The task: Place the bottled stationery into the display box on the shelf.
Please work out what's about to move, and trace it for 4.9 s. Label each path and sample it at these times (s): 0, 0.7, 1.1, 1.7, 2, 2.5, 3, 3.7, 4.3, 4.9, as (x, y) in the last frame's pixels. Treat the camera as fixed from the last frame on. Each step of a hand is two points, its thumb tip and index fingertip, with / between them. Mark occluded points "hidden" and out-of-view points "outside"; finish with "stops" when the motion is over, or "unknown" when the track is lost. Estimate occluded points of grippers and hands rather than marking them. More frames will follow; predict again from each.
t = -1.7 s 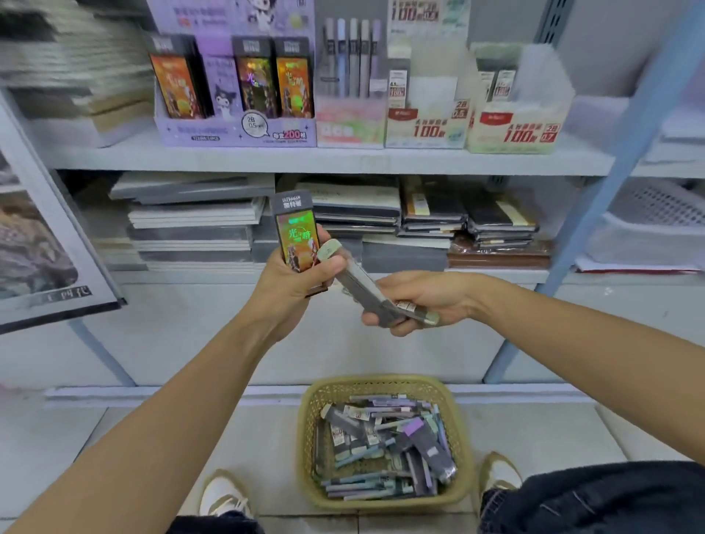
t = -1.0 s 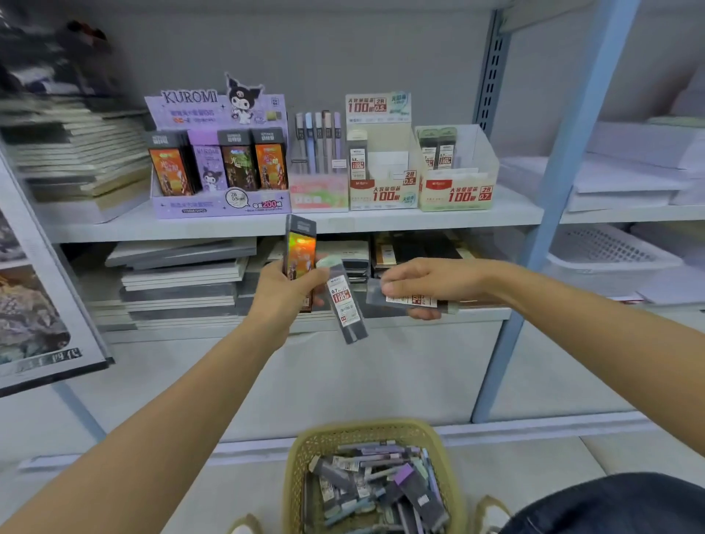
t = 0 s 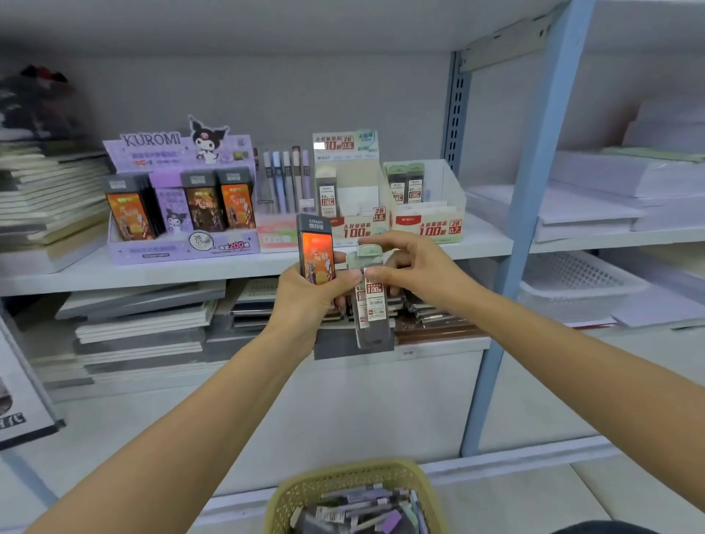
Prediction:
black lead box with orange holographic label: (316, 253) (384, 203) (383, 200) (379, 198) (378, 198) (370, 195) (258, 160) (250, 200) (251, 208) hidden
clear lead case with green cap: (362, 303) (427, 158) (416, 163) (411, 167) (412, 179) hidden hidden hidden hidden hidden
clear lead case with green cap: (376, 297) (434, 155) (423, 162) (423, 165) (418, 180) stops
left hand: (360, 272)/(350, 263) (399, 193)/(399, 181) (397, 191)/(396, 184) (395, 188)/(394, 181) (394, 188)/(393, 180) (387, 187)/(385, 183) (208, 239)/(202, 214) (196, 272)/(198, 226) (203, 271)/(207, 222) outside
right hand: (364, 271)/(357, 241) (437, 143)/(439, 137) (416, 151)/(417, 136) (420, 151)/(413, 138) (412, 172)/(408, 152) (374, 153)/(366, 138) (264, 126)/(261, 124) (227, 173)/(229, 168) (233, 178)/(234, 167) (327, 508)/(329, 506)

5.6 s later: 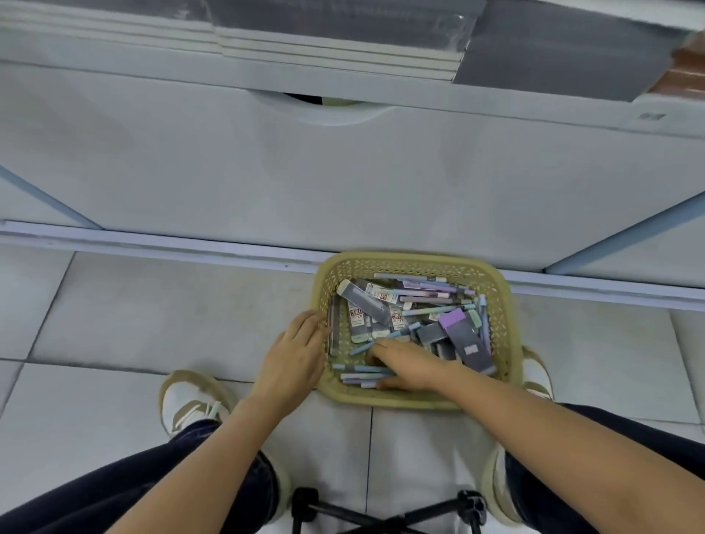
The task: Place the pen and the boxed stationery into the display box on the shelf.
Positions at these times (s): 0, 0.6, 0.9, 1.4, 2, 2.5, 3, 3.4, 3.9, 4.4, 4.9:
mint green pen: hidden hidden (403, 300) (459, 84) hidden hidden hidden hidden hidden hidden hidden
left hand: (320, 351)/(325, 328) (368, 351)/(365, 319) (408, 327)/(404, 323) (415, 143)/(422, 186) unknown
right hand: (375, 382)/(371, 358) (368, 357)/(373, 356) (391, 326)/(406, 334) (514, 69)/(474, 77) unknown

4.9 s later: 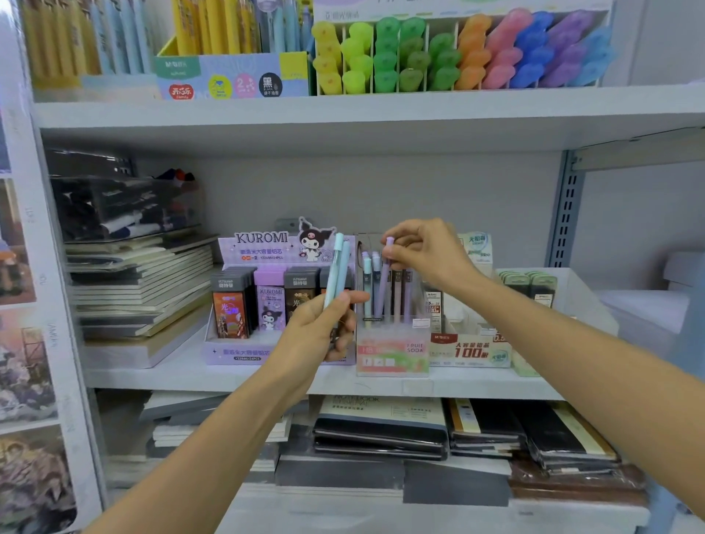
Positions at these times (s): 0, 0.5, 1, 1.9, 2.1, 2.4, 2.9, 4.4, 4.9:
light blue pen: (340, 284) (348, 293) (366, 282) (407, 253) (394, 280) (394, 284) (401, 297) hidden hidden
mint green pen: (333, 277) (338, 289) (319, 281) (355, 260) (348, 277) (351, 295) (362, 298) (399, 294) hidden
left hand: (345, 293)/(366, 296) (352, 304)/(369, 301) (343, 299)/(348, 305) (344, 271)/(362, 284) (340, 287)/(357, 288) (346, 291)/(364, 292) (360, 298)/(373, 299) (382, 360)/(385, 301) outside
right hand: (385, 251)/(382, 243) (369, 251)/(370, 249) (405, 252)/(402, 250) (421, 207)/(417, 206) (401, 247)/(400, 243) (396, 252)/(395, 248) (388, 239)/(380, 236) (398, 259)/(394, 251) outside

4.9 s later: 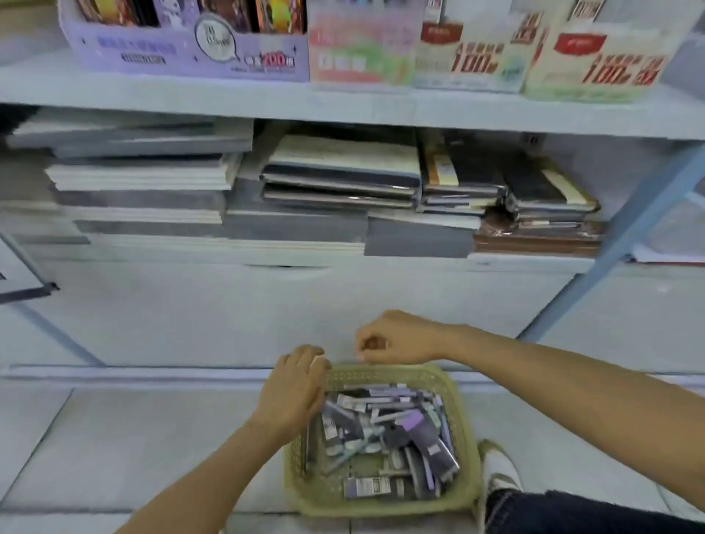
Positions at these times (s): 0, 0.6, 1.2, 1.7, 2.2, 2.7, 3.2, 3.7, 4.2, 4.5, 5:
purple Kuromi lead box: (428, 444) (415, 442) (340, 411) (332, 430) (327, 424) (327, 425) (324, 388) (338, 398) (337, 399) (315, 359) (298, 287)
light blue pen: hidden hidden hidden hidden hidden (389, 402) (377, 416) (364, 425) (359, 415) (343, 358) (351, 279)
mint green pen: hidden hidden hidden hidden hidden (390, 390) (376, 399) (356, 412) (361, 404) (356, 336) (371, 240)
lilac pen: hidden hidden hidden hidden hidden (383, 408) (378, 403) (363, 402) (374, 364) (411, 300) (436, 254)
left hand: (316, 387)/(325, 366) (311, 456)/(306, 435) (348, 430)/(350, 434) (337, 439)/(342, 436) (332, 432)/(336, 429) (337, 434)/(339, 431) (338, 405)/(339, 408) (355, 424)/(355, 423) (357, 408)/(361, 402) (339, 361)/(342, 360) (347, 277)/(349, 271)
right hand: (357, 350)/(365, 354) (403, 440)/(410, 432) (405, 456)/(397, 427) (390, 453)/(394, 416) (379, 443)/(381, 447) (393, 412)/(400, 391) (379, 414)/(389, 418) (365, 412)/(367, 416) (371, 397)/(366, 398) (383, 320)/(377, 320) (385, 239)/(377, 248)

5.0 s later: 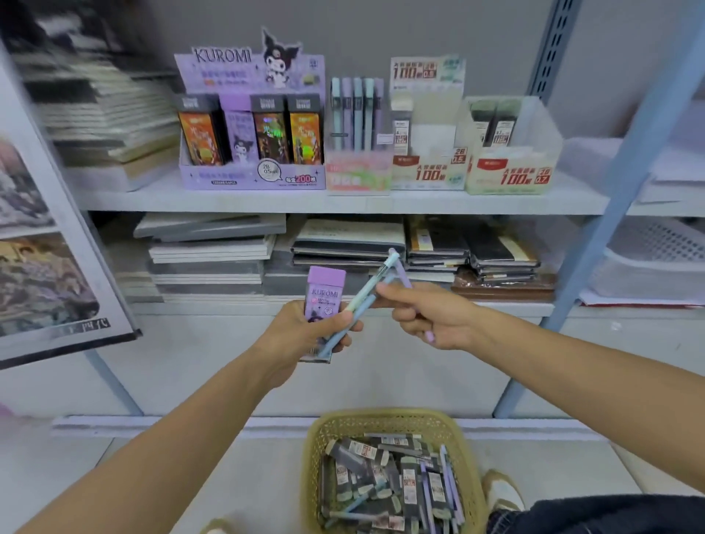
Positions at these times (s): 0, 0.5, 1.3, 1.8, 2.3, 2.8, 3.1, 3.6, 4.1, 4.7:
purple Kuromi lead box: (322, 310) (307, 148) (298, 141) (298, 138) (286, 149) (285, 155) (291, 157) (294, 160) (253, 122) (252, 138)
light blue pen: (355, 317) (426, 67) (383, 114) (378, 124) (373, 114) stops
mint green pen: (367, 288) (348, 71) (332, 73) (334, 70) (350, 65) (351, 102) (341, 111) hidden hidden hidden
lilac pen: (412, 297) outside (399, 51) (397, 53) outside (371, 38) (361, 41) (301, 63) (247, 50) (235, 59)
left hand: (351, 313)/(353, 312) (341, 119)/(345, 126) (327, 110)/(333, 115) (332, 108)/(336, 113) (304, 113)/(308, 120) (293, 129)/(296, 125) (299, 130)/(302, 128) (301, 134)/(302, 126) (226, 204)/(220, 155) (225, 202)/(221, 154)
right hand: (377, 288)/(371, 295) (453, 13)/(451, 29) (377, 85)/(390, 87) (370, 87)/(381, 80) (378, 22)/(376, 23) (356, 72)/(355, 74) (342, 84)/(346, 68) (281, 107)/(285, 107) (236, 78)/(245, 65) (231, 109)/(236, 96)

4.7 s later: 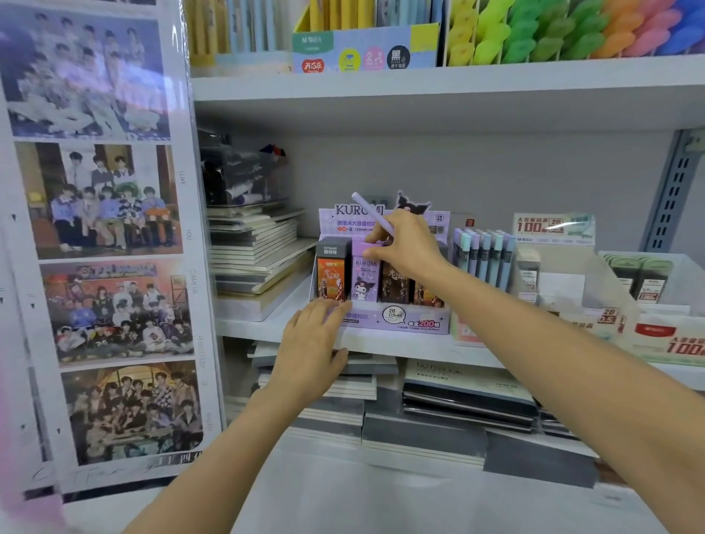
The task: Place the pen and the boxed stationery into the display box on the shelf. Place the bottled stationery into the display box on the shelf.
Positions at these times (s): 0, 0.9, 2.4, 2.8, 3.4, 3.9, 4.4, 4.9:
lilac pen: (374, 216) (471, 268) (484, 257) (476, 262) hidden hidden hidden hidden
left hand: (347, 342)/(349, 295) (425, 292)/(422, 288) (473, 332)/(487, 277) (475, 333)/(487, 278) outside outside outside outside
right hand: (362, 254)/(369, 244) (521, 248)/(498, 244) (492, 227)/(486, 225) (473, 242)/(475, 238) outside outside outside outside

